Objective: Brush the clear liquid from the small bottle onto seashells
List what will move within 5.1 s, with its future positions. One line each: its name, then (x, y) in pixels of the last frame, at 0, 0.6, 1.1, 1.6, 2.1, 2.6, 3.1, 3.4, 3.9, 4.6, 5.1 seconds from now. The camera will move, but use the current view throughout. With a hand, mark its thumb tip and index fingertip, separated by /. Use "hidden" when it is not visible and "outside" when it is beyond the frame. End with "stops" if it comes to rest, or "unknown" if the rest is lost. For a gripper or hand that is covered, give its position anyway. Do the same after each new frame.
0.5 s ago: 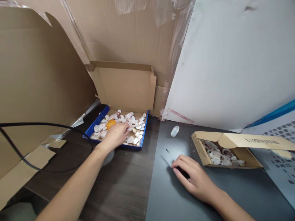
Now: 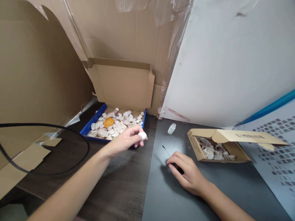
small white seashell: (142, 135) (160, 145) (161, 147) (161, 146) (162, 147) (161, 147) (161, 148) (160, 147) (162, 150) (161, 152) (162, 153)
black bottle cap with applicator brush: (173, 161) (172, 159) (172, 156) (171, 153) (173, 156) (172, 158) (176, 158) (179, 154) (177, 156) stops
left hand: (146, 137)/(143, 140) (165, 147)/(159, 149) (165, 148)/(159, 151) (164, 148)/(158, 150) (164, 150)/(159, 152) (163, 150)/(158, 152) (162, 150)/(158, 152) (162, 149)/(157, 152) (163, 152)/(159, 155) (163, 155)/(158, 158) (163, 155)/(159, 158)
right hand: (171, 165)/(168, 167) (172, 164)/(168, 165) (171, 160)/(169, 156) (174, 158)/(169, 153) (175, 161)/(168, 153) (173, 164)/(167, 151) (174, 162)/(169, 153) (177, 160)/(172, 149) (177, 162)/(179, 154) stops

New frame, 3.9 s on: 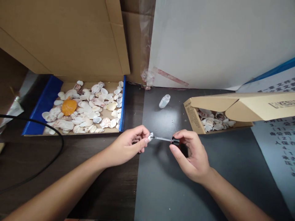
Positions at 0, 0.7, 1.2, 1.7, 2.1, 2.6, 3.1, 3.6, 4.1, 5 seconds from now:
small white seashell: (151, 136) (151, 139) (152, 140) (152, 139) (152, 140) (152, 140) (152, 141) stops
black bottle cap with applicator brush: (171, 141) (171, 141) (172, 143) (171, 144) (171, 144) (173, 140) (171, 144) (173, 144) (173, 145) (169, 149)
left hand: (152, 139)/(148, 142) (152, 142)/(147, 146) (153, 143)/(147, 147) (152, 143)/(147, 147) (152, 143)/(147, 147) (152, 143)/(147, 147) (154, 145)/(148, 146) (154, 144)/(148, 145) (155, 144)/(147, 145) (153, 148)/(147, 147)
right hand: (171, 146)/(173, 138) (171, 145)/(174, 140) (172, 147)/(174, 142) (170, 147)/(171, 142) (172, 147)/(172, 142) (172, 144)/(175, 140) (170, 147)/(174, 144) (171, 147)/(177, 146) (170, 148)/(176, 146) (168, 152)/(172, 149)

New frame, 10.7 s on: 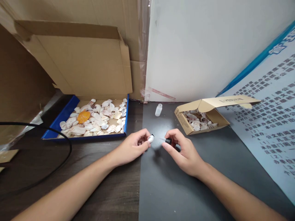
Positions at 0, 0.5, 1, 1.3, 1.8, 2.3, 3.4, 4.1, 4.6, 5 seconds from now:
black bottle cap with applicator brush: (166, 141) (166, 139) (165, 143) (165, 142) (168, 138) (165, 143) (167, 139) (169, 136) (166, 141) (168, 137)

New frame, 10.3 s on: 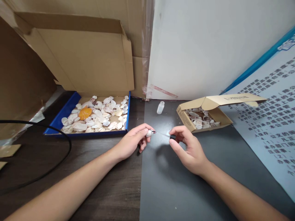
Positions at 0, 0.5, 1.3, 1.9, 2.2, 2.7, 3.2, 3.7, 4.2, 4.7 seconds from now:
left hand: (151, 129)/(153, 134) (150, 131)/(153, 133) (151, 131)/(148, 136) (151, 131)/(149, 137) (151, 131)/(149, 137) (151, 132)/(149, 137) (150, 130)/(154, 131) (151, 130)/(153, 131) (150, 129)/(150, 131) (151, 131)/(149, 134)

